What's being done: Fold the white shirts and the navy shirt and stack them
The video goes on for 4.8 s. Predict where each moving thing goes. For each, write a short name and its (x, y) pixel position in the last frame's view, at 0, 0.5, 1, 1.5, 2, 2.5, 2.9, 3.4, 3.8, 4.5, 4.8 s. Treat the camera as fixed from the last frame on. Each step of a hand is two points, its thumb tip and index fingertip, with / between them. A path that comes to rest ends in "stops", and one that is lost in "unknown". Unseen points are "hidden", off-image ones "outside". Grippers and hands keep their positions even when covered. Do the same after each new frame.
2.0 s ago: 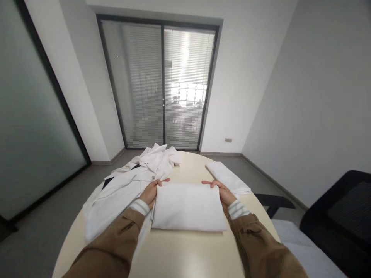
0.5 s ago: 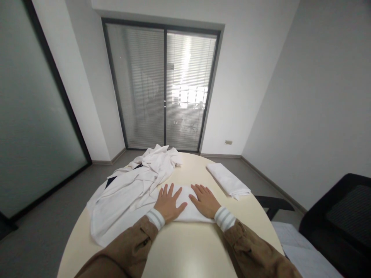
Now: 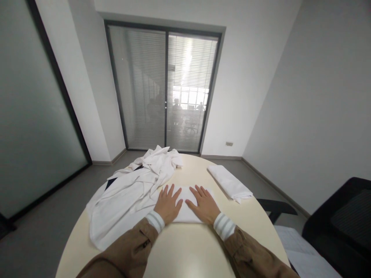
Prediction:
folded white shirt: (185, 205) (189, 201) (188, 201) (190, 197) (194, 194) (193, 194) (205, 181) (231, 169) (234, 177) stops
left hand: (181, 201)/(181, 189) (188, 203)/(181, 188) (173, 186)/(166, 182) (179, 191)/(175, 180) (174, 183)/(173, 177) (171, 182)/(168, 182) (176, 189)/(172, 183) (179, 199)/(179, 192) (179, 199)/(180, 192) (178, 199)/(181, 196) (178, 199)/(182, 197)
right hand: (187, 201)/(191, 188) (192, 192)/(195, 185) (199, 191)/(203, 186) (204, 187)/(209, 180) (209, 188)/(207, 185) (210, 192)/(207, 183) (222, 181)/(222, 173) (239, 177)/(248, 173) (242, 178)/(249, 177) (220, 168)/(223, 163) (215, 177)/(218, 171)

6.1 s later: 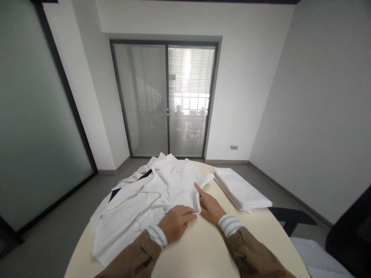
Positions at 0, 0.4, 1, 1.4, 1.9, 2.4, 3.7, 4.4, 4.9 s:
loose white shirt: (157, 196) (158, 195) (168, 202) (173, 207) (173, 211) (182, 217) (191, 223) (194, 218) (192, 214)
left hand: (187, 221)/(199, 219) (179, 205)/(174, 191) (190, 228)/(190, 230) (184, 240)/(182, 223) (163, 209)/(168, 197) (148, 200)/(155, 193) (157, 201)/(162, 199) (178, 204)/(173, 189) (172, 204)/(180, 198)
right hand: (199, 206)/(195, 186) (201, 195)/(198, 196) (210, 195)/(207, 181) (208, 195)/(210, 181) (177, 250)/(179, 213) (222, 274)/(204, 215) (218, 176)/(220, 168) (202, 174)/(201, 175) (195, 168)/(196, 176)

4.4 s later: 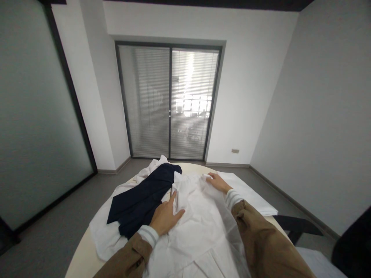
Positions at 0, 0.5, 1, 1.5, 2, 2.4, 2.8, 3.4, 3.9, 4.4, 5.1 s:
loose white shirt: (198, 226) (197, 223) (191, 220) (192, 214) (195, 220) (191, 220) (190, 222) (193, 219) (191, 219) (191, 221) (188, 229)
left hand: (181, 210)/(176, 194) (175, 210)/(183, 204) (173, 212)/(183, 201) (173, 198)/(170, 185) (177, 207)/(180, 205) (157, 185)/(159, 186) (155, 179)/(155, 186) (168, 173)/(167, 173) (156, 175)/(155, 171) (158, 183)/(150, 177) (147, 192)/(143, 190)
right hand: (206, 179)/(204, 179) (198, 172)/(199, 181) unknown

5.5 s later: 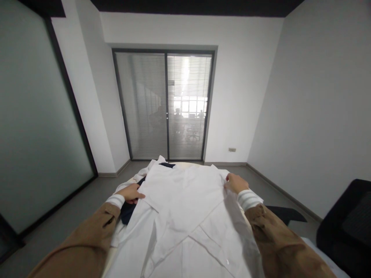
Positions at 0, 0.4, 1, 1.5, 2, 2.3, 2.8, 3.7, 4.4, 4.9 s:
left hand: (144, 198)/(142, 194) (166, 206)/(164, 205) (144, 244)/(148, 232) (152, 189)/(147, 180) (149, 182)/(147, 187) (148, 185)/(146, 190) (152, 184)/(152, 178) (167, 188)/(174, 179) (166, 211)/(166, 210) (178, 242)/(180, 225)
right hand: (227, 186)/(226, 182) (223, 191)/(225, 188) (187, 217)/(188, 201) (177, 217)/(178, 200) (163, 220)/(163, 204) (159, 221)/(159, 206) (163, 185)/(166, 178) (176, 169)/(172, 175) (174, 186)/(182, 180) (180, 191)/(184, 181)

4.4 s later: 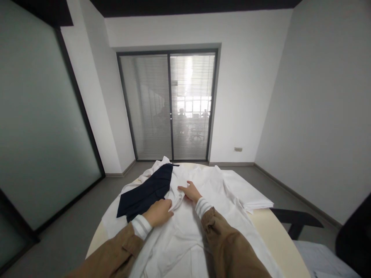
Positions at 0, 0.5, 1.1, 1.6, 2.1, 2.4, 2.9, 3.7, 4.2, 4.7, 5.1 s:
loose white shirt: (192, 222) (196, 222) (196, 220) (196, 222) (196, 218) (194, 216) (190, 209) (192, 214) (199, 222) stops
left hand: (171, 214)/(170, 212) (184, 246)/(185, 228) (187, 259)/(193, 255) (194, 269)/(199, 249) (194, 264)/(199, 231) (173, 207)/(177, 199) (171, 208)/(174, 200) (173, 210)/(173, 200) (177, 215)/(177, 202) (174, 220)/(185, 211) (172, 224)/(185, 215)
right hand: (179, 187)/(187, 181) (184, 192)/(189, 182) (188, 197)/(186, 188) (189, 196)/(185, 190) (182, 195)/(180, 191) (180, 180)/(180, 178) (177, 168)/(176, 165) (173, 182)/(173, 176) (178, 197)/(180, 189) (223, 182)/(228, 180) (223, 183)/(224, 179)

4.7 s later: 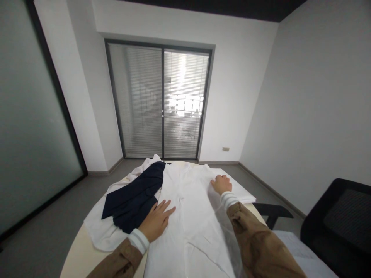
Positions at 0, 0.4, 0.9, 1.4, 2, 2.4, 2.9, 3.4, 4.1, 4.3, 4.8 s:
loose white shirt: (192, 220) (191, 218) (186, 216) (184, 215) (184, 219) (183, 220) (182, 222) (179, 223) (181, 220) (182, 217) (182, 215)
left hand: (165, 218)/(176, 208) (163, 222)/(176, 213) (164, 228)/(182, 222) (163, 229)/(183, 221) (164, 219)/(179, 216) (170, 221)/(178, 216) (171, 225)/(178, 216) (171, 226)/(178, 216) (180, 229)/(181, 227) (191, 229)/(184, 234) (182, 234)/(180, 236)
right hand: (213, 179)/(217, 178) (212, 181)/(214, 177) (199, 181)/(194, 180) unknown

